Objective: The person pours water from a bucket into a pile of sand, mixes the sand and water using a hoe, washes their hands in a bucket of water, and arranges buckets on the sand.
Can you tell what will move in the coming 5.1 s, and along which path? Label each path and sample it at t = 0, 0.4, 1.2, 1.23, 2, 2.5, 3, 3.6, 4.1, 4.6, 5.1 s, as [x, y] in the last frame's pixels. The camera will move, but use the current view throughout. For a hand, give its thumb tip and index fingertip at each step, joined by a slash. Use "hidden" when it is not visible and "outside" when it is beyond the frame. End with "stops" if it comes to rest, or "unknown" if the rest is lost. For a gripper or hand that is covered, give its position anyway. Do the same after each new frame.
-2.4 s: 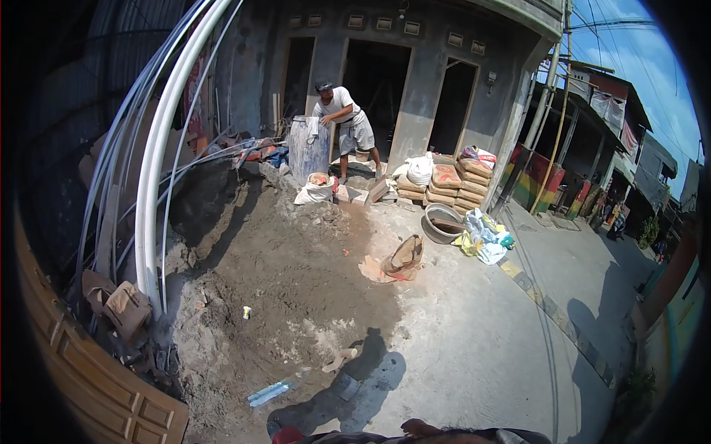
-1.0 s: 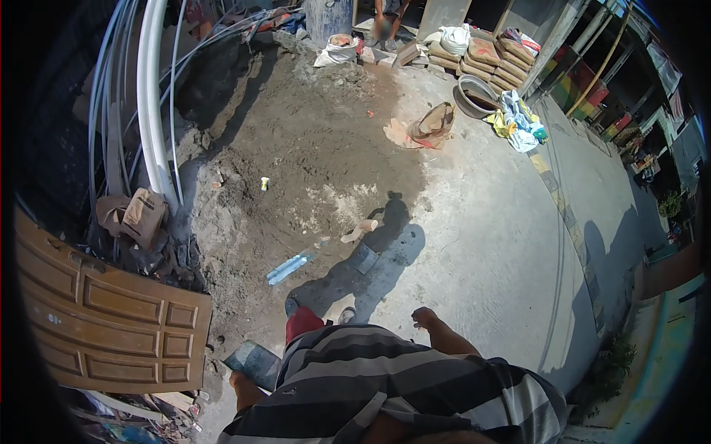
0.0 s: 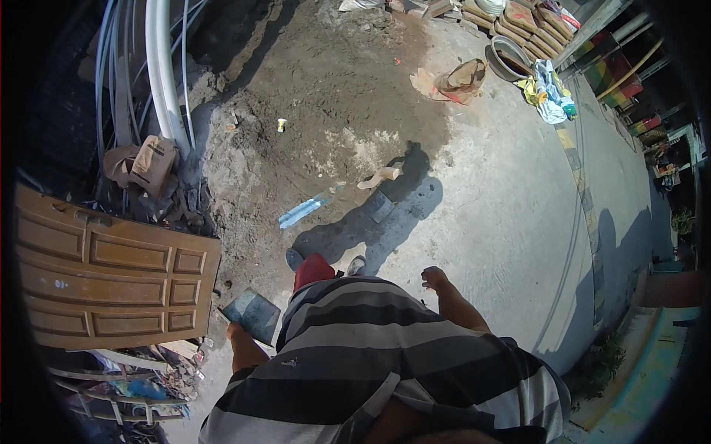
green plastic bucket with wire handle: [251, 315] [248, 318] [175, 204] [175, 196] [197, 29] outside outside outside outside outside outside
left hand: [239, 325]/[235, 321] [231, 324]/[232, 329] [161, 201]/[161, 202] [161, 195]/[160, 195] [187, 34]/[186, 37] outside outside outside outside outside outside
right hand: [421, 275]/[419, 277] [414, 273]/[415, 277] [333, 216]/[334, 213] [334, 215]/[334, 212] [334, 56]/[339, 58] [253, 7]/[265, 6] outside outside outside outside outside

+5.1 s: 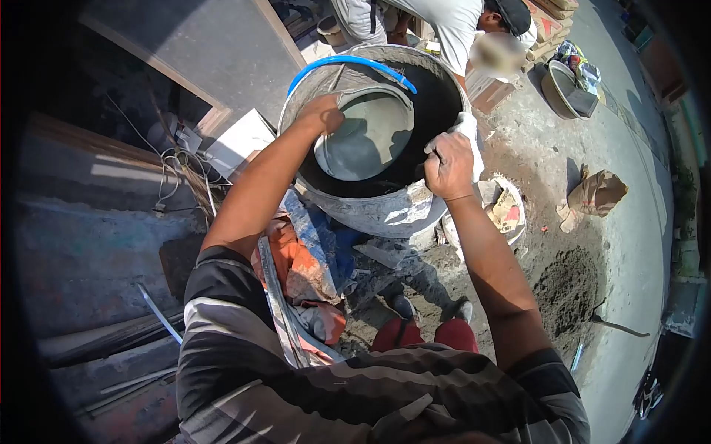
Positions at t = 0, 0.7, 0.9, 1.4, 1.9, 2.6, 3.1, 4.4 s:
green plastic bucket with wire handle: [366, 133] [394, 148] [405, 159] [391, 148] [353, 149] [351, 102] [382, 238] [604, 364]
left hand: [341, 116]/[344, 102] [390, 140]/[392, 135] [392, 148]/[393, 146] [394, 147]/[398, 147] [358, 97]/[364, 103] outside unknown
right hand: [433, 155]/[434, 153] [434, 160]/[434, 152] [434, 160]/[433, 150] [433, 157]/[434, 150] [425, 160]/[432, 148] [432, 156]/[435, 147] [442, 164]/[445, 136] [602, 372]/[599, 372]

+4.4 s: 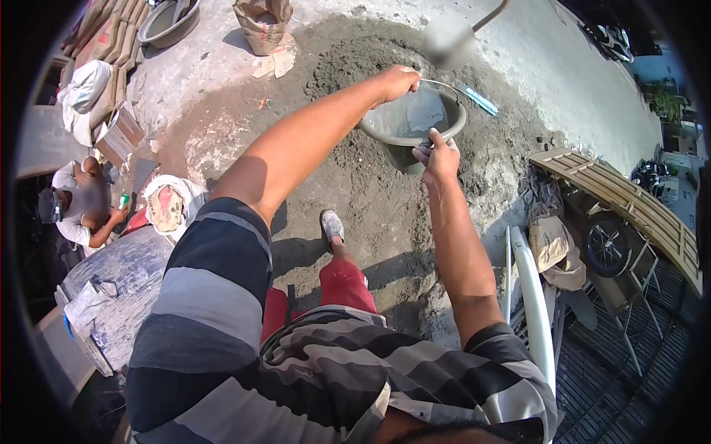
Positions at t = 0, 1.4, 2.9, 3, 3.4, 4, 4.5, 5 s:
green plastic bucket with wire handle: [412, 122] [471, 103] [119, 381] [110, 390] [77, 375] [96, 338] hidden hidden
left hand: [422, 77]/[415, 89] [515, 123]/[506, 127] [137, 399]/[128, 396] [128, 409]/[120, 408] unknown
right hand: [434, 131]/[432, 135] [508, 154]/[505, 146] [227, 245]/[231, 244] [251, 233]/[255, 231] [345, 241]/[350, 241] [337, 348]/[342, 347] [351, 353]/[357, 352] [428, 292]/[431, 291]

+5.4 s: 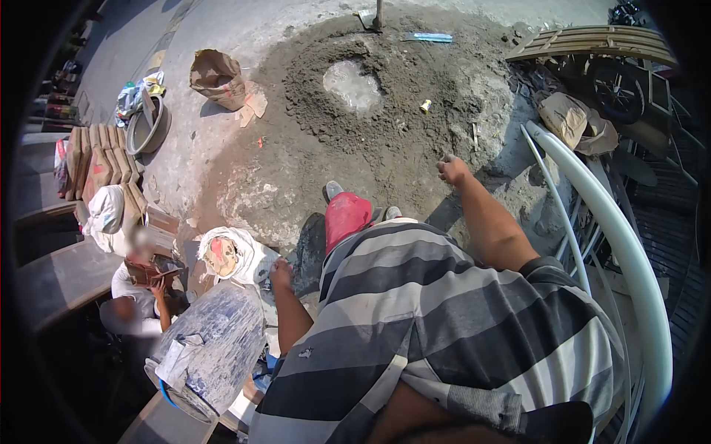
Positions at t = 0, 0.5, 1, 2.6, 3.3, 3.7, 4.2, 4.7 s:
left hand: [286, 260]/[285, 258] [267, 140]/[268, 142] [356, 110]/[353, 111] outside outside outside/[452, 0] outside unknown
right hand: [439, 165]/[441, 165] [452, 229]/[452, 231] [523, 169]/[521, 171] outside outside outside outside outside

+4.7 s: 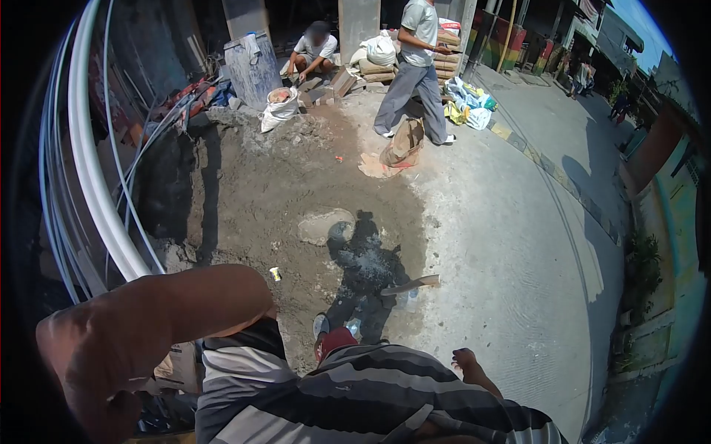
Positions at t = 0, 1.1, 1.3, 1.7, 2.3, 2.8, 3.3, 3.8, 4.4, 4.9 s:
right hand: [454, 352]/[453, 353] [446, 369]/[447, 368] [454, 362]/[453, 364] [458, 355]/[457, 357] [482, 362]/[481, 363] [478, 367]/[478, 368] [472, 357]/[473, 358] [460, 356]/[460, 360] [447, 354]/[445, 357] [448, 362]/[448, 366]

